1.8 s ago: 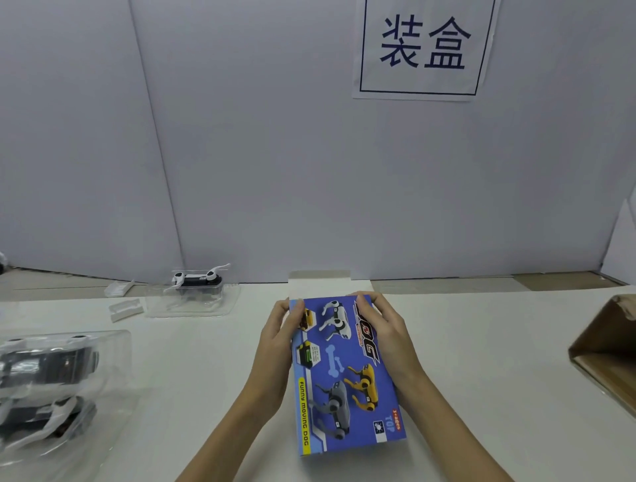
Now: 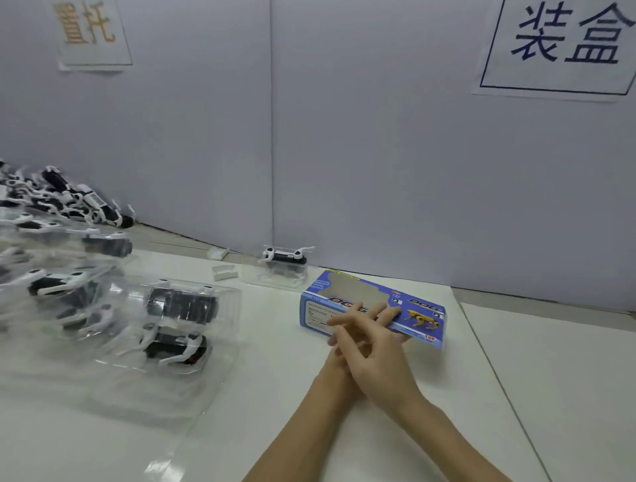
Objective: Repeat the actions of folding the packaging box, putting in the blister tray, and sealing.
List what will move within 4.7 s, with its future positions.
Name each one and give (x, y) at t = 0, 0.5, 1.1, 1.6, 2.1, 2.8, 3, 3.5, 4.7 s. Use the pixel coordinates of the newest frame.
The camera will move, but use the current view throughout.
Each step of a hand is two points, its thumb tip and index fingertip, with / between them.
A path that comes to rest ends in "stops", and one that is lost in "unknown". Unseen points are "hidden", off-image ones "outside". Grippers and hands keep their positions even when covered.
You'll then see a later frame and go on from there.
blue toy dog box: hidden hidden (329, 294) (332, 285) (338, 289) (390, 309) (398, 310) (436, 311) (432, 340)
clear blister tray with robot dog: (182, 305) (187, 301) (439, 275) (411, 292) (409, 302) (405, 316) (408, 322) (424, 307) (421, 295)

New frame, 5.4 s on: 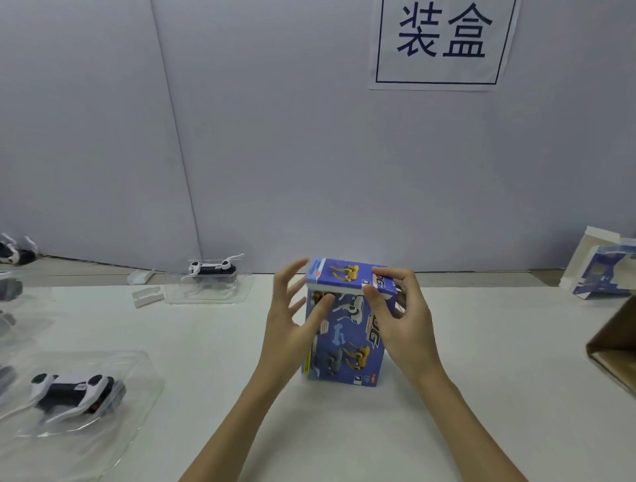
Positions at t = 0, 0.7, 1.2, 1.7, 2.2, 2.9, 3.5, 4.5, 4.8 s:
blue toy dog box: (347, 323) (314, 304) (315, 309) (315, 309) (312, 307) stops
left hand: (330, 296)/(309, 264) (359, 343)/(345, 274) (361, 342)/(345, 283) (363, 340)/(343, 285) (359, 330)/(336, 275) (361, 321)/(334, 269) (366, 318)/(335, 269) (363, 313)/(328, 270) (365, 318)/(332, 273)
right hand: (373, 285)/(379, 273) (370, 293)/(374, 288) (358, 297)/(355, 260) (362, 299)/(353, 269) (351, 302)/(353, 261) (369, 291)/(357, 265) (382, 285)/(384, 288) (372, 284)/(379, 278) (374, 283)/(372, 281)

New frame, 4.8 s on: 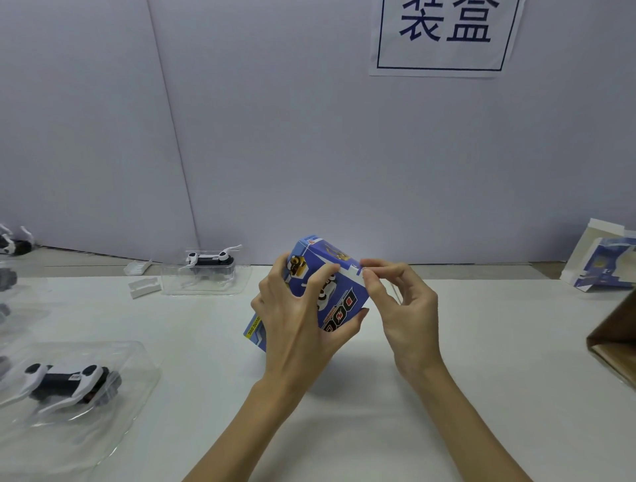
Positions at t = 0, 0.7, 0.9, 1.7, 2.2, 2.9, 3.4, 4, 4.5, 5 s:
blue toy dog box: (310, 294) (304, 294) (304, 293) (307, 290) (333, 295) (316, 296) (339, 308) (321, 302) (317, 297) (456, 202)
clear blister tray with robot dog: hidden hidden hidden hidden hidden hidden (341, 304) (321, 297) (320, 291) (462, 200)
left hand: (363, 310)/(330, 264) (349, 303)/(324, 255) (347, 302)/(320, 255) (353, 304)/(328, 249) (327, 300)/(312, 279) (281, 276)/(266, 264) (306, 293)/(297, 270) (291, 287)/(293, 274) (274, 281)/(282, 276) (250, 277)/(278, 288)
right hand: (373, 274)/(371, 272) (350, 288)/(353, 274) (343, 293)/(348, 264) (347, 292)/(351, 266) (357, 288)/(360, 260) (334, 306)/(357, 261) (382, 279)/(382, 288) (374, 279)/(373, 273) (367, 286)/(360, 305) (479, 243)/(455, 247)

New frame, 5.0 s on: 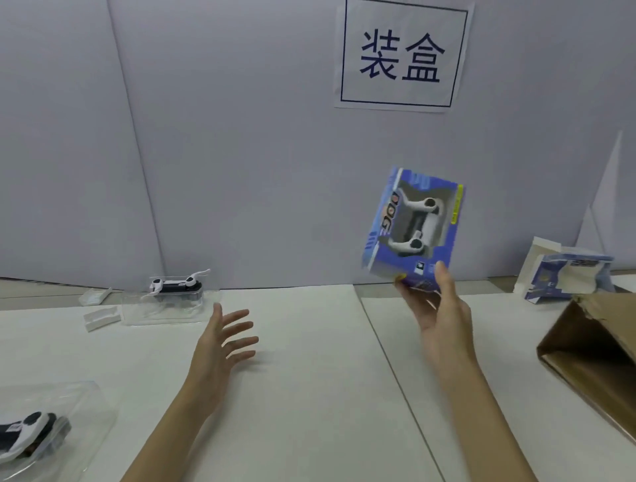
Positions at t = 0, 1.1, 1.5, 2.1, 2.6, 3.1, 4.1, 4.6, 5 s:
blue toy dog box: (564, 273) (564, 273) (564, 273) (513, 268) (368, 260) (314, 307) (288, 336) stops
left hand: (218, 304)/(248, 313) (301, 367)/(300, 367) (301, 351)/(294, 362) (302, 343)/(295, 362) (299, 354)/(296, 323) (307, 364)/(254, 278) (298, 319)/(252, 266) (291, 321)/(276, 288) (274, 299)/(274, 303)
right hand: (436, 265)/(416, 268) (415, 306)/(416, 301) (486, 298)/(503, 271) (452, 306)/(476, 276) (386, 292)/(392, 261) (388, 285)/(379, 273) (315, 316)/(350, 267) (313, 314)/(314, 287) (329, 296)/(316, 294)

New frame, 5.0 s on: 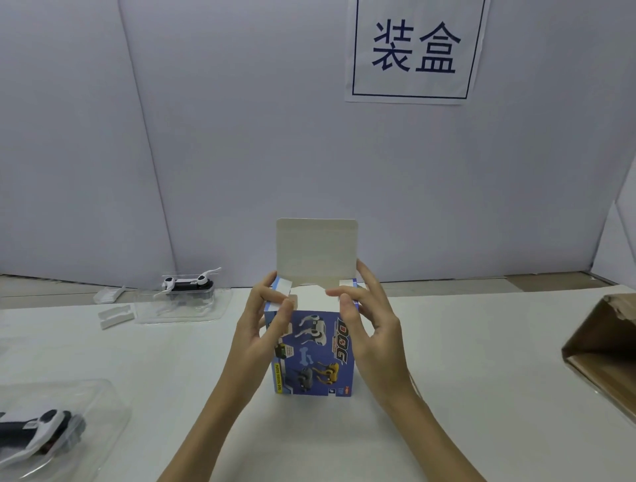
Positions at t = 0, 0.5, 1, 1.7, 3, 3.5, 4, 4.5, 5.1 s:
blue toy dog box: (314, 340) (312, 338) (310, 339) (323, 338) (270, 319) (261, 317) (252, 315) (251, 311) (260, 316)
clear blister tray with robot dog: (26, 436) (26, 436) (26, 436) (26, 436) (26, 436) (11, 447) (235, 268) (333, 335) (341, 338)
left hand: (287, 298)/(287, 302) (288, 294)/(284, 291) (288, 300)/(287, 285) (308, 311)/(288, 285) (305, 356)/(302, 317) unknown
right hand: (343, 295)/(330, 293) (343, 291)/(364, 256) (340, 306)/(345, 292) (377, 285)/(364, 271) (278, 350)/(270, 351) (28, 451)/(61, 380) (268, 262)/(287, 229) (343, 347)/(332, 309) (341, 327)/(343, 288)

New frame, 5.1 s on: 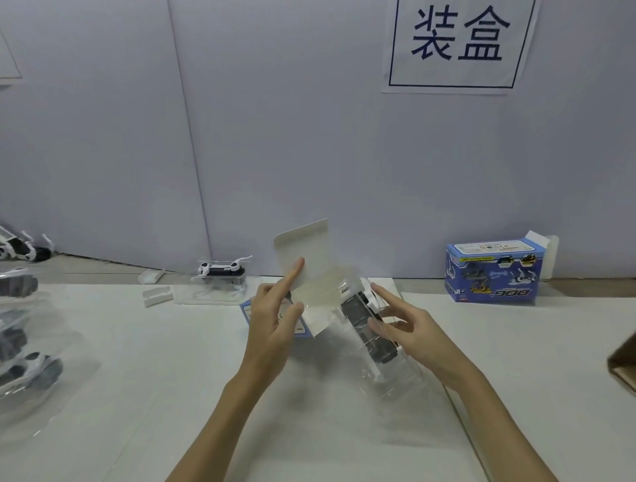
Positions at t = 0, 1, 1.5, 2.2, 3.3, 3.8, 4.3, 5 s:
blue toy dog box: (293, 301) (316, 316) (314, 310) (341, 317) (346, 343) stops
clear blister tray with robot dog: (372, 328) (368, 339) (346, 320) (348, 317) (343, 291) (342, 289) hidden hidden
left hand: (298, 305)/(301, 261) (375, 352)/(346, 289) (348, 331)/(329, 280) (334, 316)/(341, 272) (326, 298)/(324, 289) (332, 292)/(326, 293) (335, 300)/(322, 276) (330, 298)/(323, 284)
right hand: (369, 318)/(373, 281) (408, 331)/(398, 307) (389, 321)/(377, 298) (372, 307)/(382, 296) (389, 288)/(363, 284) (384, 288)/(383, 265) (393, 290)/(375, 276) (389, 286)/(371, 278)

